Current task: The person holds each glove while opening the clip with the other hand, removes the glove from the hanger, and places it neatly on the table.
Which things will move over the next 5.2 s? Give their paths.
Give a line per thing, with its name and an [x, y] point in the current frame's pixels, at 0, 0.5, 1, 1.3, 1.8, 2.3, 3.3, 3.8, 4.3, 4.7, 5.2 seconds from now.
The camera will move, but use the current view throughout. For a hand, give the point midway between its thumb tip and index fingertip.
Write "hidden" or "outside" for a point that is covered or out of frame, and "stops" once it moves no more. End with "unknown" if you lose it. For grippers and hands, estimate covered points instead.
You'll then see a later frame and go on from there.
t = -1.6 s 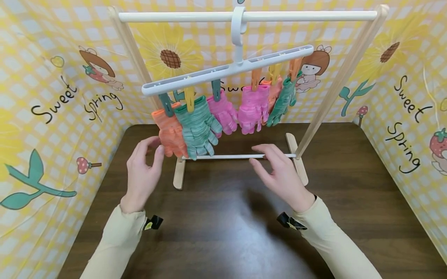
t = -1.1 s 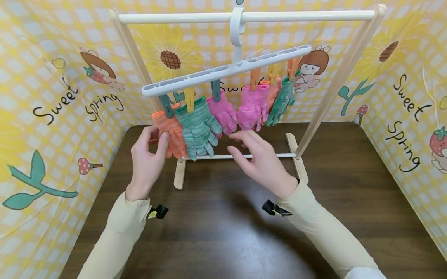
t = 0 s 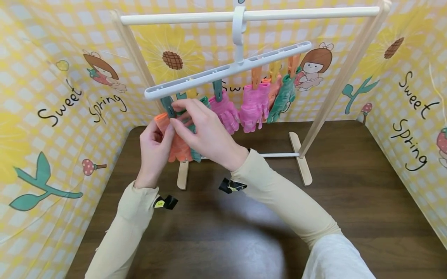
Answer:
orange knit glove: [176, 142] [176, 145] [176, 151] [178, 150] [178, 147] [180, 147] [182, 154] [179, 158] [176, 159] [172, 161] [161, 161]
left hand: [169, 121] [163, 122] [160, 123] [163, 125] [166, 129] [168, 129] [172, 141] [169, 145] [166, 148] [162, 149] [152, 153]
right hand: [165, 116] [166, 113] [164, 113] [160, 108] [159, 103] [160, 104] [161, 104] [160, 105] [164, 109] [175, 121] [202, 134]

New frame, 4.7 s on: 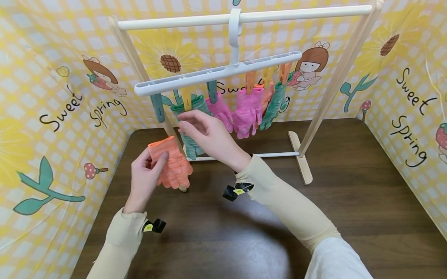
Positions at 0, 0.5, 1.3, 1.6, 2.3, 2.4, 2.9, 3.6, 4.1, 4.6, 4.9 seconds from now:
orange knit glove: [171, 162] [161, 162] [152, 158] [150, 158] [156, 151] [159, 153] [161, 166] [156, 168] [153, 169] [150, 169] [142, 176]
left hand: [161, 151] [152, 155] [145, 153] [144, 151] [148, 152] [150, 154] [156, 167] [160, 174] [159, 172] [160, 168] [165, 165]
right hand: [173, 122] [201, 135] [229, 146] [236, 150] [247, 154] [247, 155] [249, 158] stops

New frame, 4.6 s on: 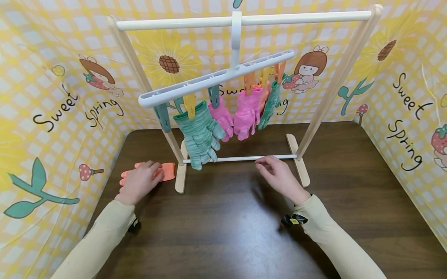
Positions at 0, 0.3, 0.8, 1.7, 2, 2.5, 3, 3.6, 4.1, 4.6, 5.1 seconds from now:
orange knit glove: [148, 172] [141, 180] stops
green knit glove: [200, 134] [200, 134] [200, 134] [200, 134] [200, 134] [204, 137] [205, 137] [204, 137] [206, 142] [213, 146] [212, 146]
left hand: [157, 169] [162, 167] [173, 160] [182, 144] [188, 143] [191, 139] [186, 145] [193, 135] stops
right hand: [249, 164] [248, 164] [246, 163] [244, 158] [240, 156] [234, 150] [221, 140] [206, 114] [196, 104] [192, 102] [187, 102]

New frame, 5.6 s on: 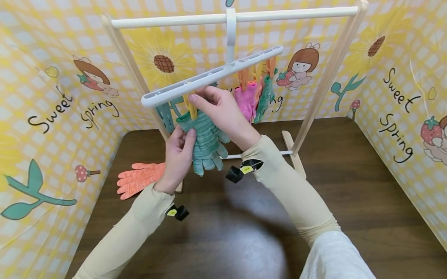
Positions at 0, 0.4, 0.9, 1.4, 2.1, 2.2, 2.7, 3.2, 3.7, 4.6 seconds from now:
green knit glove: [205, 143] [205, 142] [203, 147] [201, 151] [195, 156] [194, 157] [190, 158] [198, 157] [213, 161] [214, 173]
left hand: [189, 133] [189, 133] [189, 138] [187, 143] [182, 149] [182, 150] [181, 154] [189, 157] [203, 164] [214, 180]
right hand: [182, 97] [183, 95] [183, 95] [186, 98] [193, 111] [195, 114] [216, 134] [231, 146] [239, 153] [246, 162]

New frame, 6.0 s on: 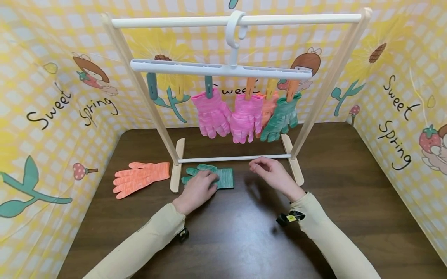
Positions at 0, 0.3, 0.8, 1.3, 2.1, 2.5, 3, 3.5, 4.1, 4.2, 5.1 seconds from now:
pink knit glove: [212, 113] [212, 113] [212, 113] [212, 113] [211, 114] [212, 119] [213, 121] [213, 123] [214, 135] [214, 136] [208, 145]
left hand: [211, 181] [208, 172] [198, 145] [192, 123] [201, 107] [200, 110] [201, 114] [201, 116] [202, 130] [203, 132] [198, 141]
right hand: [244, 165] [241, 161] [237, 141] [219, 113] [206, 84] [200, 80] [199, 83] [200, 83] [200, 84] [200, 85] [204, 85]

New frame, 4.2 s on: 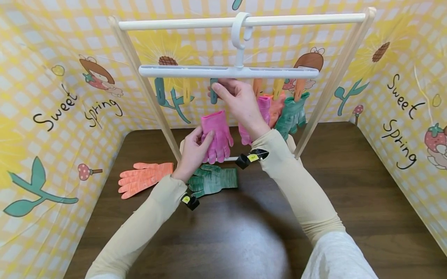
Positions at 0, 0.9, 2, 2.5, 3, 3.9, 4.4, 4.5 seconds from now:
pink knit glove: [218, 136] [213, 145] [221, 153] [233, 156] [251, 155] [271, 168] [267, 174] [267, 174]
left hand: [207, 132] [202, 141] [213, 149] [225, 155] [238, 158] [259, 169] [262, 178] [262, 179]
right hand: [205, 86] [209, 86] [245, 116] [263, 131] [279, 143] [288, 158] stops

